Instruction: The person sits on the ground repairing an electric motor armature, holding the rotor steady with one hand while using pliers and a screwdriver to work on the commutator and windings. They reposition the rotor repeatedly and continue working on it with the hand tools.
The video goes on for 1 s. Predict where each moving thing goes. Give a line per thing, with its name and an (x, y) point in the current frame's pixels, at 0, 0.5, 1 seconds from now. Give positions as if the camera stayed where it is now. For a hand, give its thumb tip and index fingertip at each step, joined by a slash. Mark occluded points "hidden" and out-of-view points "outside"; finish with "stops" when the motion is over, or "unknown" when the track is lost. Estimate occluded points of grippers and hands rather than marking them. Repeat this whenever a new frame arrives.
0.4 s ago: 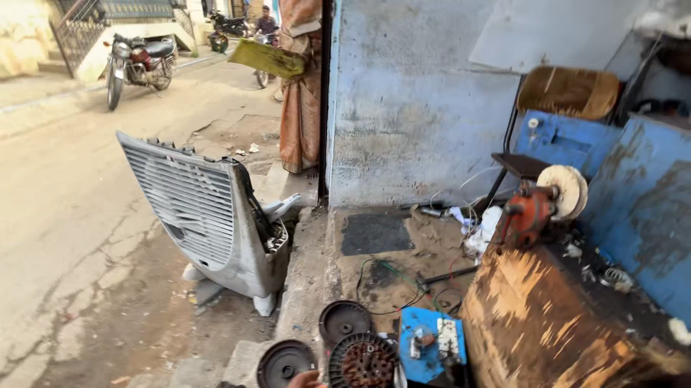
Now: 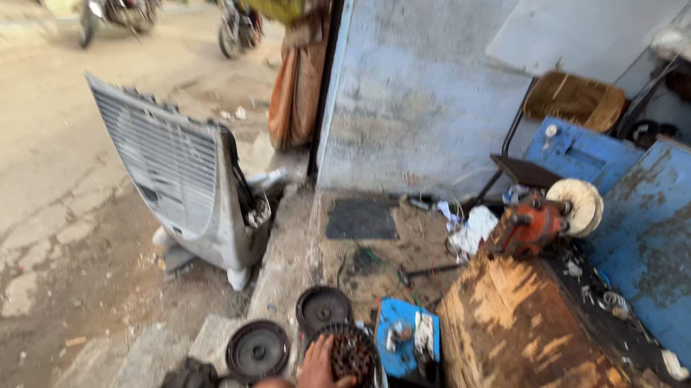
left hand: (351, 370)/(329, 323) (349, 382)/(326, 348) (344, 380)/(328, 348)

